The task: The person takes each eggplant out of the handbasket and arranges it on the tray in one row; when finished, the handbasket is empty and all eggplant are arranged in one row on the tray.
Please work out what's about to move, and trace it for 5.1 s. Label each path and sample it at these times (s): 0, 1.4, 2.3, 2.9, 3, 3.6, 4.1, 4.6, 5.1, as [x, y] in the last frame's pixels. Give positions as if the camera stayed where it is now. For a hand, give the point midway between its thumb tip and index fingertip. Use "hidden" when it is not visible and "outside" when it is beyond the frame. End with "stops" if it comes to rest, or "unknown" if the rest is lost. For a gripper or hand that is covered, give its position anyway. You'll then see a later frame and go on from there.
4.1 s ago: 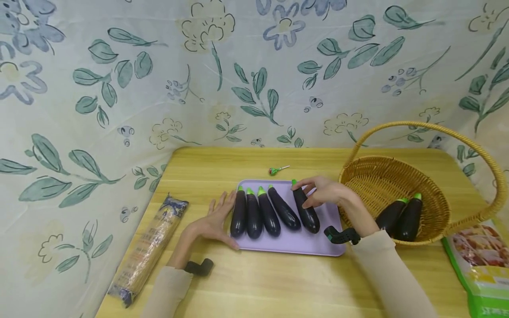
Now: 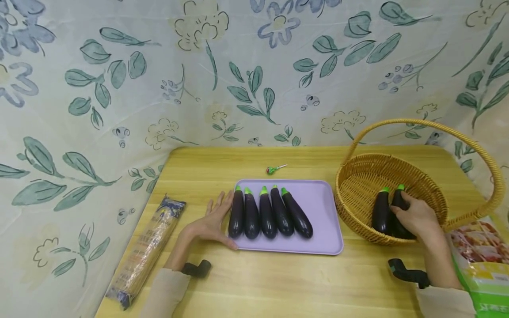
dark purple eggplant: hidden [347, 198] [309, 209] [310, 212] [310, 212] [309, 213] [319, 209] stops

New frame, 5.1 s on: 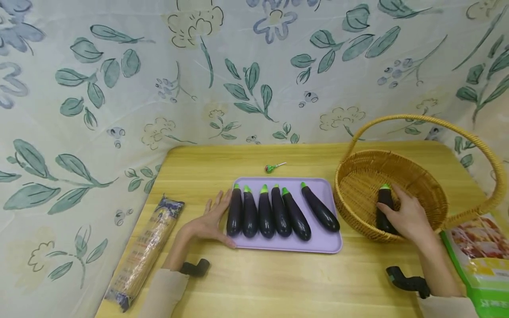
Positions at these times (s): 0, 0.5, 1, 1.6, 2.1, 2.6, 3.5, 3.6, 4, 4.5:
dark purple eggplant: [386, 210] [381, 210] [381, 207] [366, 192] [316, 193] [302, 205] stops
right hand: [392, 192] [392, 197] [387, 196] [373, 180] [321, 185] [305, 197] stops

